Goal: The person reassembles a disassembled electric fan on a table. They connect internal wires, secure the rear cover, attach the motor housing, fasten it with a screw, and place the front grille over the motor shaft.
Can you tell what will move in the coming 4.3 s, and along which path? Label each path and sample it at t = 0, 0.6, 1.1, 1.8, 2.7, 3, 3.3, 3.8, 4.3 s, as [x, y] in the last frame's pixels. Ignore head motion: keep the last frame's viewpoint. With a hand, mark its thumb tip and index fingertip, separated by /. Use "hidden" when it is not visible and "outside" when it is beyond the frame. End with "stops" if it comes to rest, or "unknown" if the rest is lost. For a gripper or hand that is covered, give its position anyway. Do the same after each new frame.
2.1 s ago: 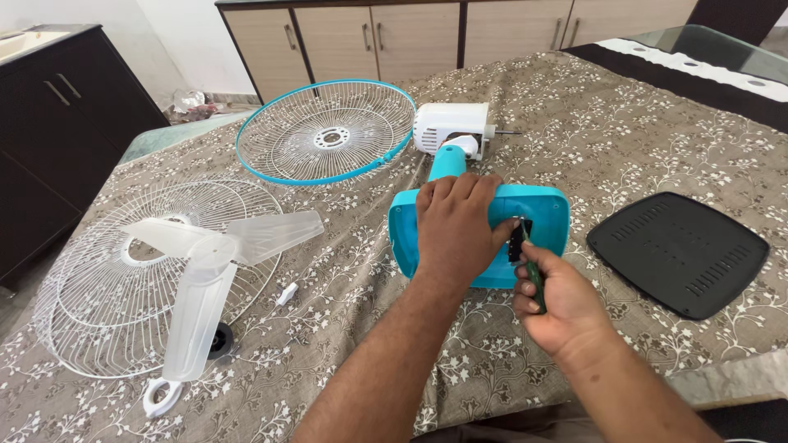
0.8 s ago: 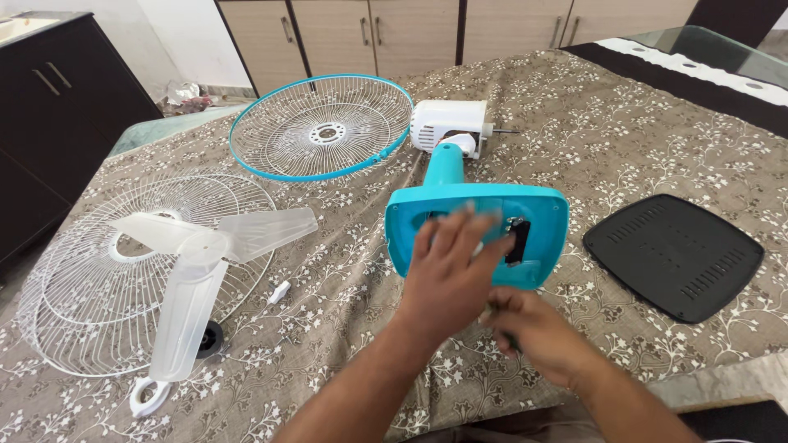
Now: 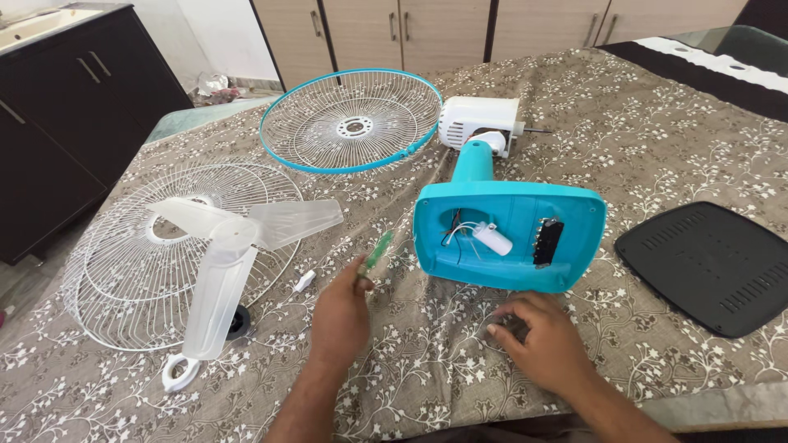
bunch of thin fan wires: [458, 236] [458, 236] [458, 236] [459, 235] [462, 240] [477, 245] stops
left hand: [358, 286]/[362, 263] [381, 294]/[366, 261] [447, 352]/[439, 314] [466, 261]/[450, 251] [465, 262]/[476, 271] [491, 272]/[503, 276] [482, 273]/[492, 279] [471, 272]/[476, 277] [477, 282]/[477, 292]
right hand: [492, 331]/[498, 313] [500, 321]/[503, 315] [501, 331]/[510, 324] [499, 328]/[508, 321] [497, 327]/[507, 319] [498, 329]/[507, 321] [498, 329]/[506, 321] [497, 284]/[488, 275] [484, 271]/[481, 279]

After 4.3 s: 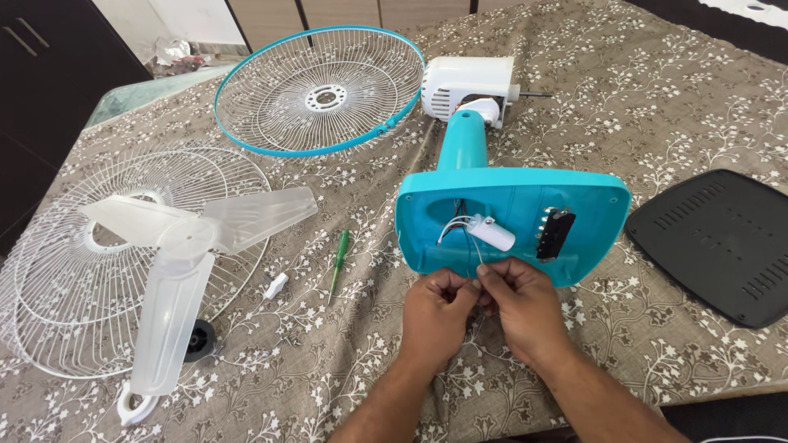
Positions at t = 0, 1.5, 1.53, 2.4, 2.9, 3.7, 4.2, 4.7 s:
left hand: [476, 284]/[476, 294] [477, 259]/[477, 255] [477, 258]/[479, 253] [476, 259]/[480, 259] [479, 260]/[480, 258] [482, 260]/[487, 266] stops
right hand: [483, 269]/[480, 277] [497, 267]/[492, 268] [497, 268]/[492, 267] [496, 270]/[494, 266] [495, 274]/[488, 269] [490, 271]/[493, 267] stops

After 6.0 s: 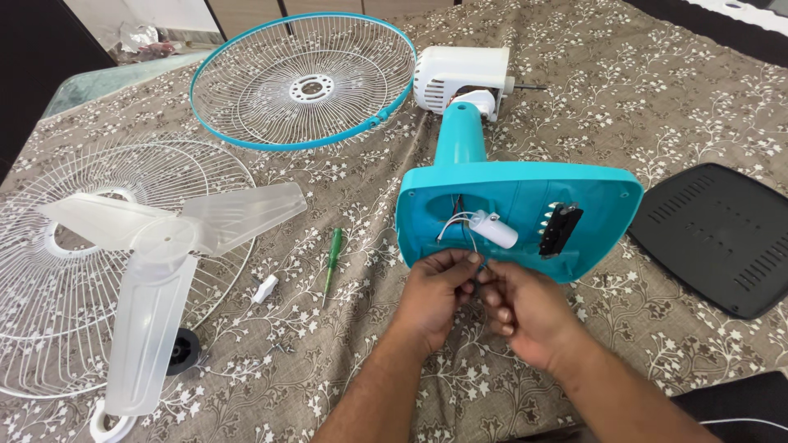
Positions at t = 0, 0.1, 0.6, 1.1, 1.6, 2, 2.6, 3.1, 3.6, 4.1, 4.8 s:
bunch of thin fan wires: [469, 241] [469, 242] [471, 242] [469, 242] [467, 240] [468, 242] [464, 239] [468, 241] [454, 237] [462, 240] [463, 211]
left hand: [477, 257]/[481, 265] [475, 258]/[478, 263] [476, 260]/[478, 268] [476, 259]/[481, 265] [473, 257]/[476, 262] [474, 259]/[476, 265] [471, 256]/[475, 262] [473, 257]/[474, 265] [452, 261]/[443, 250] [451, 254]/[456, 263] [493, 297]/[481, 286]
right hand: [498, 267]/[491, 282] [493, 266]/[486, 274] [486, 273]/[486, 278] [487, 264]/[485, 275] [482, 282]/[494, 263] [482, 269]/[488, 268] [496, 265]/[480, 274] [485, 268]/[490, 267] [480, 288]/[497, 276] [488, 284]/[506, 276] [447, 255]/[454, 215]

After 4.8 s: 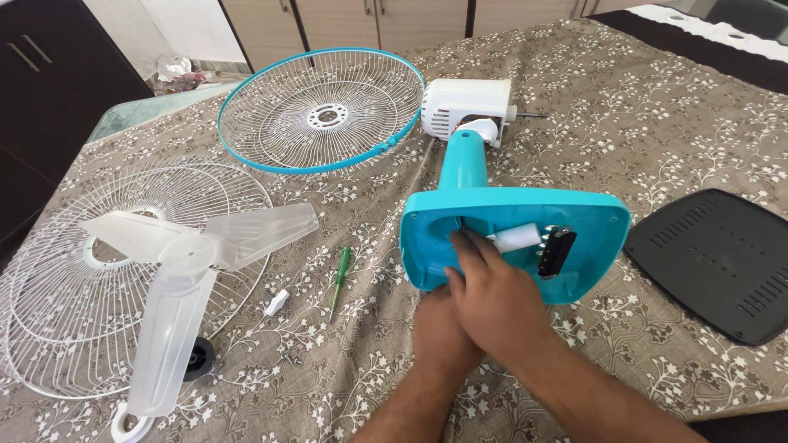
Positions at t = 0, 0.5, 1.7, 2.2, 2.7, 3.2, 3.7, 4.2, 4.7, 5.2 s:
bunch of thin fan wires: [463, 229] [471, 248] [461, 254] [468, 253] [466, 253] stops
left hand: [493, 312]/[481, 301] [462, 286]/[471, 276] [454, 277]/[461, 285] [464, 275]/[470, 281] [467, 276]/[472, 282] [467, 276]/[473, 283] [470, 283]/[474, 285] [465, 269]/[476, 283] [464, 268]/[473, 277] [464, 268]/[471, 280]
right hand: [446, 270]/[454, 232] [475, 280]/[472, 268] [471, 286]/[474, 276] [484, 281]/[489, 271] [478, 278]/[485, 282] [475, 270]/[473, 281] [472, 271]/[466, 278] [474, 274]/[463, 283] [485, 278]/[472, 284] [473, 288]/[468, 287]

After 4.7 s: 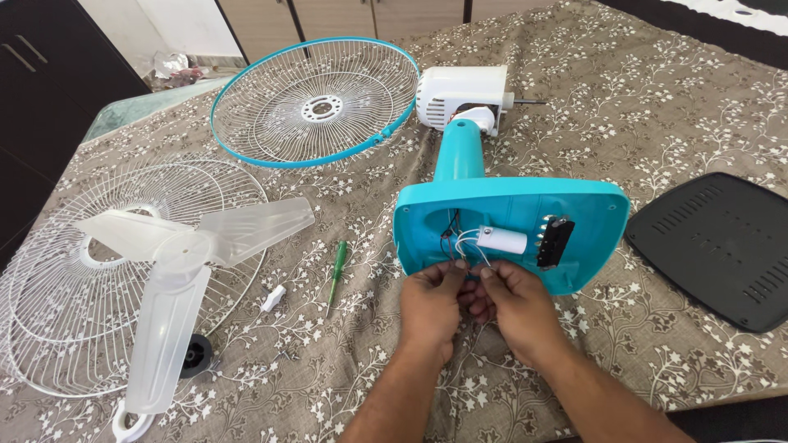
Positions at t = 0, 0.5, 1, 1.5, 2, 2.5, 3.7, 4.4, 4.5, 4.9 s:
left hand: [462, 263]/[471, 272] [462, 263]/[469, 275] [462, 265]/[470, 272] [458, 264]/[465, 271] [457, 259]/[456, 268] [462, 261]/[469, 264] [455, 262]/[459, 268] [449, 260]/[456, 265] [449, 259]/[456, 265] [452, 260]/[451, 273]
right hand: [483, 273]/[470, 279] [472, 283]/[467, 282] [473, 279]/[467, 282] [483, 285]/[489, 275] [465, 274]/[472, 263] [478, 268]/[475, 274] [464, 272]/[471, 269] [470, 286]/[474, 282] [469, 286]/[475, 276] [464, 277]/[470, 265]

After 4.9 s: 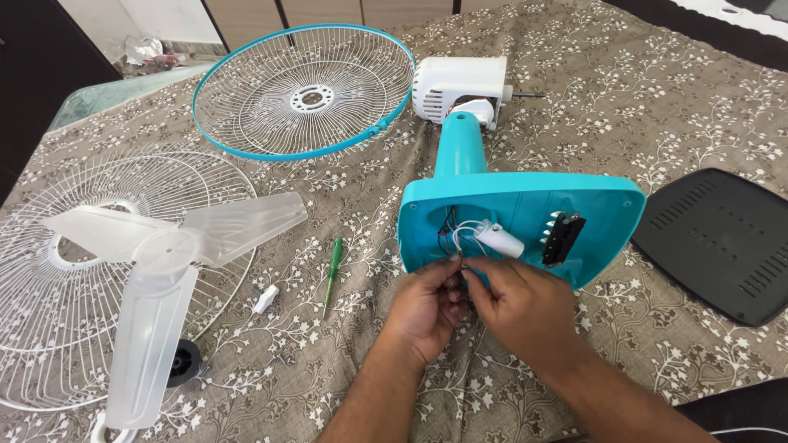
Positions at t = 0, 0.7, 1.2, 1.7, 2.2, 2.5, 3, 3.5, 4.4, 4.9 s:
bunch of thin fan wires: [457, 239] [460, 241] [459, 241] [462, 243] [465, 246] [468, 248] [473, 251] [475, 249] [467, 251] [466, 252]
left hand: [453, 257]/[452, 270] [463, 264]/[464, 270] [459, 261]/[452, 275] [462, 270]/[464, 280] [441, 265]/[457, 277] [457, 276]/[468, 286] [472, 281]/[477, 284] [473, 285]/[478, 289] [473, 276]/[479, 279] [472, 281]/[476, 291]
right hand: [467, 275]/[473, 262] [477, 276]/[481, 288] [469, 286]/[465, 282] [495, 269]/[492, 271] [493, 282]/[490, 289] [496, 282]/[492, 287] [495, 284]/[495, 283] [494, 289]/[493, 287] [493, 286]/[483, 283] [484, 286]/[484, 275]

